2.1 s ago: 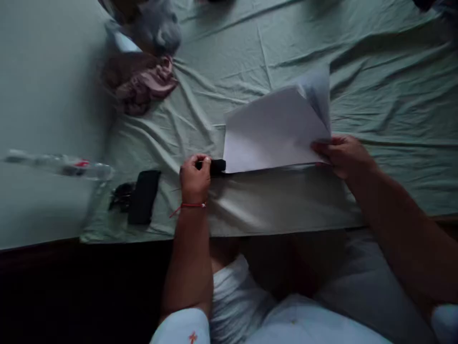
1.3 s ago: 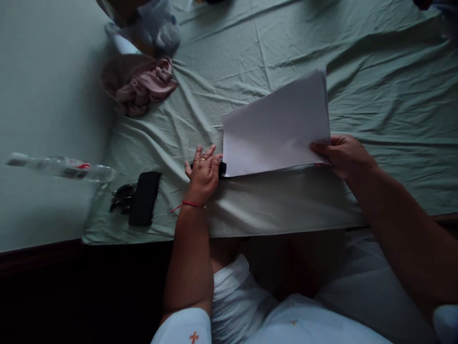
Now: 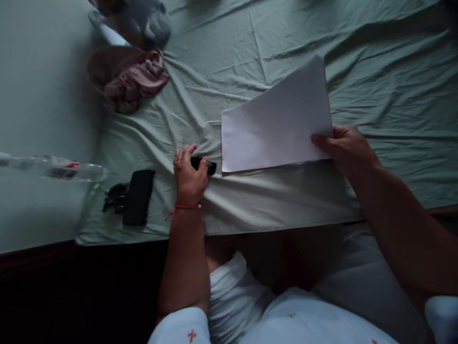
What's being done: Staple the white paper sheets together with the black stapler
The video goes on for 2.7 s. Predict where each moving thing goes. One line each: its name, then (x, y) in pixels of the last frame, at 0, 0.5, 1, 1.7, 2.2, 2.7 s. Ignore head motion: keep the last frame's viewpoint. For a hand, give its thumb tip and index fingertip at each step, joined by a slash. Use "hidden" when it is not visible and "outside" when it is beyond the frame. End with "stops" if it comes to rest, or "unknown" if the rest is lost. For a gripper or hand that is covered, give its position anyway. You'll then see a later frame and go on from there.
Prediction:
stack of white paper sheets: (276, 126) (288, 111) (285, 117) (300, 104) (310, 92) (307, 92)
black stapler: (200, 165) (186, 163) stops
left hand: (206, 158)/(198, 146) (208, 144)/(208, 142) (238, 141)/(232, 148) (243, 139)/(237, 150) (252, 143)/(239, 152) (234, 133)/(236, 148)
right hand: (310, 138)/(310, 137) (321, 124)/(328, 121) (329, 123)/(329, 118) (337, 114)/(341, 116) (340, 109)/(348, 109) unknown

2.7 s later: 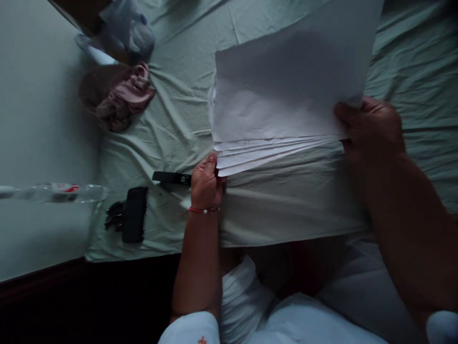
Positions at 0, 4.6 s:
stack of white paper sheets: (288, 92) (264, 110)
left hand: (216, 145)/(219, 160) (216, 162)/(214, 157)

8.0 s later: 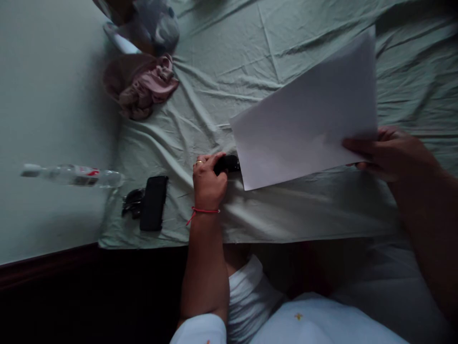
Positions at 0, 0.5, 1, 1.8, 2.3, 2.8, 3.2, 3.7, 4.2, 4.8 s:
left hand: (221, 171)/(226, 154) (224, 172)/(231, 158) (224, 176)/(235, 164) (231, 156)/(232, 145) (232, 158)/(230, 147) (232, 158)/(232, 148) (235, 160)/(234, 151) stops
right hand: (341, 146)/(353, 145) (333, 148)/(343, 146) stops

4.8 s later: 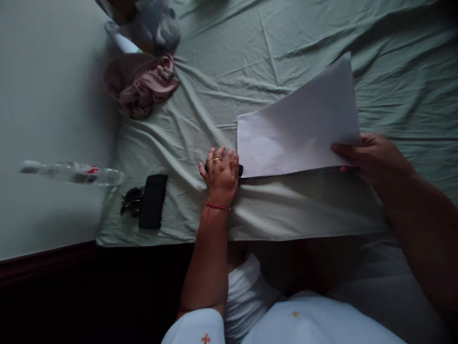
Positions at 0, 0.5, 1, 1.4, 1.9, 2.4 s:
stack of white paper sheets: (299, 130) (297, 131) (300, 128) (309, 123) (315, 125) (325, 109)
black stapler: (224, 169) (219, 170) (183, 171) (190, 168) stops
left hand: (233, 157)/(233, 152) (239, 167)/(234, 153) (215, 158)/(206, 145) (251, 154)/(246, 153) (259, 151)/(250, 156) (263, 154)/(253, 160)
right hand: (328, 149)/(335, 147) (327, 149)/(335, 150) (332, 148)/(335, 147) (341, 146)/(346, 145) (356, 136)/(358, 130) (363, 125)/(369, 126)

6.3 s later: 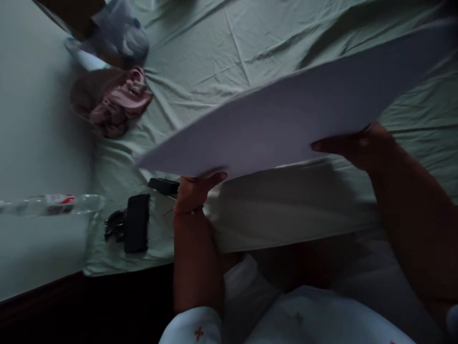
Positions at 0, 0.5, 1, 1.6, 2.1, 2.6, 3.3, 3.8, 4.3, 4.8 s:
stack of white paper sheets: (286, 122) (285, 123) (284, 118) (274, 119) (276, 130) (274, 126) (274, 134) (271, 115) (270, 106) (273, 98)
left hand: (227, 171)/(213, 159) (226, 172)/(222, 169) (228, 168)/(225, 165) (213, 148)/(221, 151) (225, 164)/(216, 155) (225, 166)/(216, 162) (225, 171)/(218, 171) (227, 163)/(223, 156) (226, 164)/(223, 162) (231, 169)/(228, 180)
right hand: (310, 150)/(321, 129) (306, 146)/(316, 126) (307, 148)/(318, 129) (315, 136)/(324, 136) (314, 150)/(325, 133) (311, 149)/(326, 134) (308, 155)/(318, 139) (309, 144)/(316, 146) (318, 135)/(327, 136) (324, 129)/(333, 126)

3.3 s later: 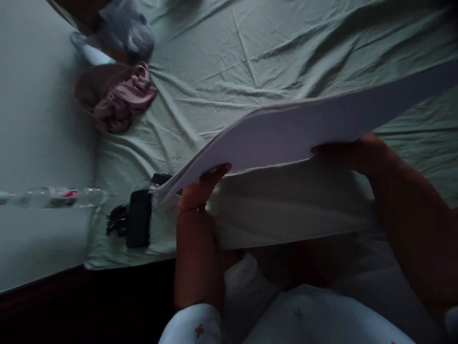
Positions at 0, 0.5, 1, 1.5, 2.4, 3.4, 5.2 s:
stack of white paper sheets: (279, 132) (277, 112) (277, 102) (280, 95) (281, 89) (272, 123) (279, 115)
left hand: (228, 168)/(221, 168) (231, 160)/(227, 152) (230, 160)/(228, 158) (236, 165)/(232, 177) (244, 177)/(230, 185) (229, 164)/(218, 158) unknown
right hand: (313, 153)/(323, 137) (314, 141)/(321, 144) (325, 132)/(333, 134) (330, 127)/(339, 124) (336, 125)/(345, 121) (316, 144)/(320, 135) (321, 138)/(331, 134)

